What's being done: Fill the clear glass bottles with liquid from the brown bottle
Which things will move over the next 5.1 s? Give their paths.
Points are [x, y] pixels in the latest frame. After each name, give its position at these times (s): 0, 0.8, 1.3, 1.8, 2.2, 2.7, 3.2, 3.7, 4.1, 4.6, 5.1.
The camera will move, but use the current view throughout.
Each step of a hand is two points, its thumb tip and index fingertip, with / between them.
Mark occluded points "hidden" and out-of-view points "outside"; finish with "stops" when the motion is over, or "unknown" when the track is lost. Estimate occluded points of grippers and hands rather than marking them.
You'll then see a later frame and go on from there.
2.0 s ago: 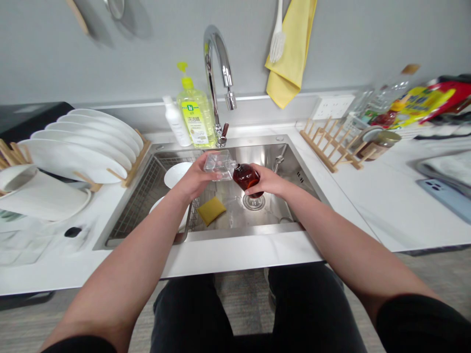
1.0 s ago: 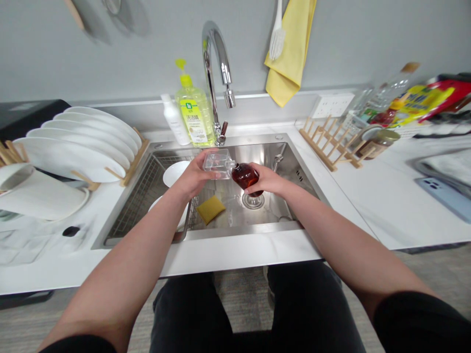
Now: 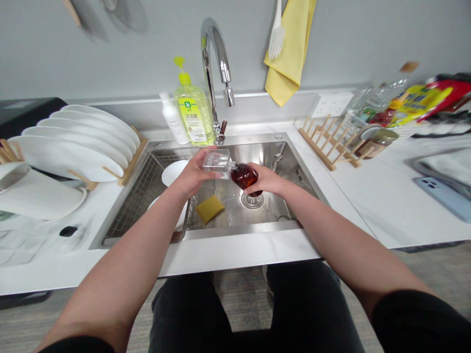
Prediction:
left hand: [222, 177]/[218, 150] [223, 177]/[218, 154] [222, 177]/[217, 153] [222, 177]/[217, 152] [222, 177]/[218, 151] [222, 177]/[217, 149] [223, 177]/[216, 145] [222, 177]/[206, 153] [222, 177]/[207, 151] [222, 178]/[210, 150] [221, 177]/[211, 148]

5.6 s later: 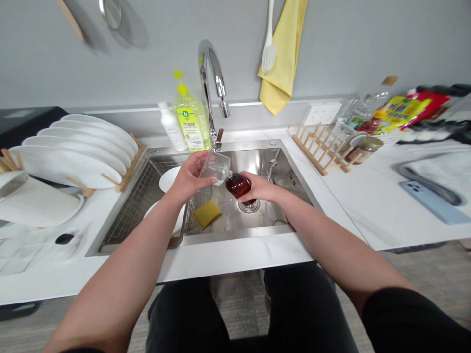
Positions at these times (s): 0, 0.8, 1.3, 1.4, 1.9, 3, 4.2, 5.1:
clear square glass bottle: [216, 169] [217, 168] [217, 167] [217, 167] [219, 163] [228, 151] [236, 146] [235, 146]
brown bottle: [239, 186] [239, 187] [239, 187] [239, 187] [241, 187] [247, 184] [250, 181] [249, 181]
left hand: [218, 183]/[209, 154] [219, 182]/[211, 150] [219, 182]/[212, 148] [219, 181]/[212, 148] [223, 179]/[216, 144] [235, 168]/[232, 130] [242, 164]/[240, 126] [240, 162]/[241, 126]
right hand: [238, 203]/[235, 182] [237, 204]/[235, 182] [238, 204]/[235, 182] [237, 204]/[235, 182] [237, 203]/[233, 179] [238, 199]/[235, 174] [239, 197]/[237, 171] [239, 196]/[237, 170]

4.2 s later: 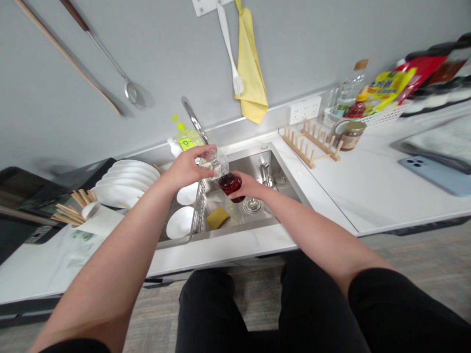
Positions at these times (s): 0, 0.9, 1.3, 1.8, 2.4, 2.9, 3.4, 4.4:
clear square glass bottle: [213, 162] [213, 162] [208, 171] [198, 201] [196, 217] [197, 218] [205, 221] [222, 230]
brown bottle: [231, 185] [231, 185] [232, 186] [232, 190] [291, 184] [349, 178] stops
left hand: [218, 174]/[215, 147] [218, 173]/[216, 146] [212, 181]/[201, 160] [202, 208]/[189, 197] [204, 223]/[188, 208] [205, 223]/[190, 210] [210, 230]/[199, 211] [119, 257]/[103, 263]

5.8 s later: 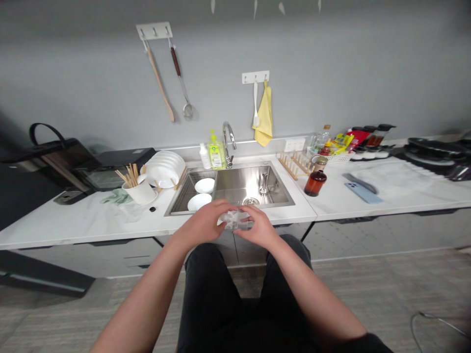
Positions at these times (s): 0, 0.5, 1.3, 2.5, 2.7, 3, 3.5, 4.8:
clear square glass bottle: [238, 220] [237, 220] [239, 222] [234, 235] [225, 223] [178, 217] [135, 221] [135, 217]
left hand: [228, 220]/[237, 210] [231, 222]/[232, 213] [229, 225]/[233, 218] [228, 228]/[228, 224] [226, 231]/[221, 213] [181, 220]/[168, 214] [145, 219]/[127, 221] [164, 210]/[161, 210]
right hand: [233, 232]/[235, 209] [234, 233]/[235, 210] [236, 235]/[236, 211] [237, 234]/[232, 218] [230, 229]/[229, 212] [236, 221]/[236, 209] [255, 211]/[254, 208] [256, 214]/[254, 209]

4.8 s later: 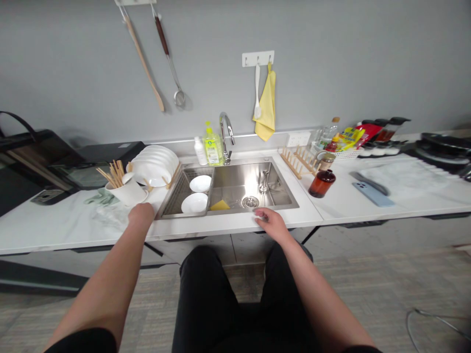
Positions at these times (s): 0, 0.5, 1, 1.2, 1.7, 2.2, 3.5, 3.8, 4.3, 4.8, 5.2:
brown bottle: [322, 182] [322, 182] [321, 183] [320, 186] [267, 239] [252, 244] [238, 248] [193, 220] [141, 203] stops
black bottle cap: hidden [196, 209] [220, 207] [220, 206] [258, 221] [253, 240] [237, 238] [181, 213] [131, 193] stops
left hand: [154, 213]/[151, 212] [203, 207]/[200, 204] [224, 210]/[220, 207] [225, 209]/[219, 206] [263, 226]/[255, 218] [255, 236]/[249, 234] [241, 254]/[236, 223] [195, 219]/[182, 203] [146, 200]/[126, 192] [192, 207]/[183, 219] [201, 212]/[190, 224]
right hand: [256, 219]/[254, 213] [312, 193]/[336, 187] [309, 185]/[327, 179] [307, 189]/[324, 182] [256, 252]/[264, 218] [242, 258]/[251, 227] [230, 260]/[233, 227] [241, 225]/[243, 208] [258, 209]/[259, 209] [258, 208]/[275, 214] [264, 205]/[280, 212]

